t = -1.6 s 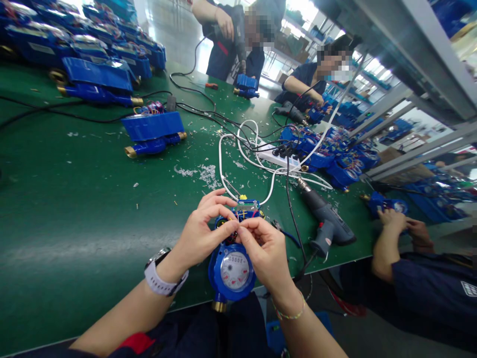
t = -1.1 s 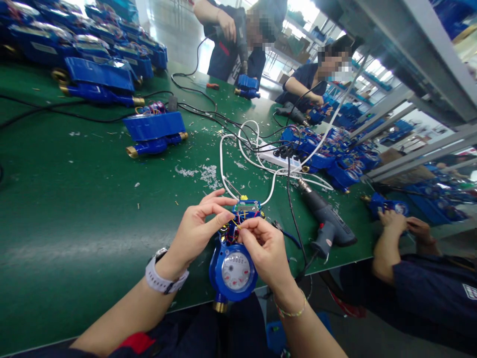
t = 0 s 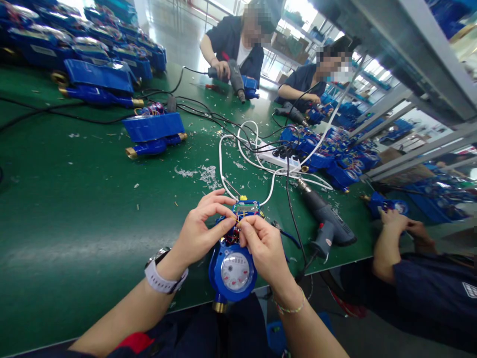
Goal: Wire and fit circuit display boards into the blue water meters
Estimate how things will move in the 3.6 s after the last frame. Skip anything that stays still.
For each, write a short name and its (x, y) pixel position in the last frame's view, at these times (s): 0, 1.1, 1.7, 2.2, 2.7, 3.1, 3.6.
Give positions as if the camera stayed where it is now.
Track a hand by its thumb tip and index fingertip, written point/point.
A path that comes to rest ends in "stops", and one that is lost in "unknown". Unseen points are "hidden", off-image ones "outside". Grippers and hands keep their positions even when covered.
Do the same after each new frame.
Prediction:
blue water meter: (233, 261) (229, 257) (233, 236) (240, 254) (252, 268) stops
left hand: (235, 219)/(234, 223) (208, 202)/(210, 207) unknown
right hand: (242, 221)/(240, 235) (245, 264)/(234, 245) (244, 262)/(239, 257) (258, 276)/(240, 261) (287, 250)/(288, 233) (280, 250)/(282, 239) (282, 248)/(280, 244)

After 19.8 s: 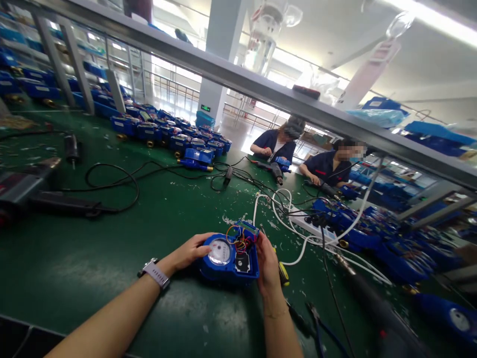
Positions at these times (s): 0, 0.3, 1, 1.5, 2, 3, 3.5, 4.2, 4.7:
display board in blue holder: (250, 229) (252, 237) (266, 254) (261, 271) (261, 273) (245, 272) (249, 277) (240, 289) (205, 263)
left hand: (212, 250)/(225, 239) (213, 249)/(226, 240) (212, 245)/(224, 239) (211, 240)/(221, 241) (210, 240)/(220, 239) (226, 288)/(228, 258) (225, 282)/(229, 259) (220, 312)/(229, 260) (208, 292)/(203, 258)
right hand: (265, 239)/(256, 232) (261, 244)/(257, 240) (275, 258)/(272, 241) (264, 289)/(267, 252) (258, 291)/(269, 253) (226, 284)/(251, 252) (238, 299)/(266, 269) (242, 314)/(265, 288) outside/(247, 324)

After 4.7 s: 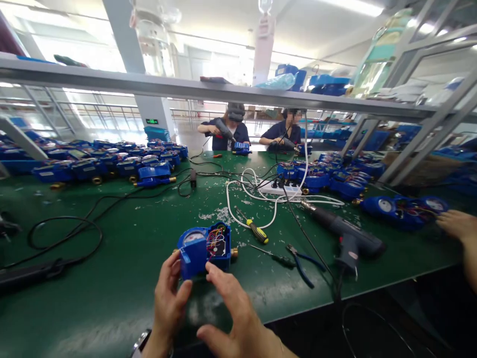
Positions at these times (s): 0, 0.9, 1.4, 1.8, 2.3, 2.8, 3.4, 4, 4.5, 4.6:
blue water meter: (206, 245) (205, 253) (203, 257) (203, 273) stops
display board in blue holder: (194, 259) (180, 275) (181, 279) (179, 286) (183, 290) (196, 309) (186, 320) stops
left hand: (189, 274)/(180, 253) (164, 288)/(167, 269) (163, 297)/(163, 275) (162, 304)/(163, 279) (167, 309)/(166, 282) (189, 340)/(178, 300) (165, 337)/(181, 306) (167, 342)/(175, 302) (169, 341)/(173, 296) (165, 337)/(173, 294)
right hand: (200, 335)/(211, 273) (220, 259)/(215, 252) (218, 253)/(217, 256) (237, 263)/(232, 267) (243, 302)/(235, 303) (213, 305)/(213, 318) (215, 306)/(211, 315) (214, 313)/(214, 315) stops

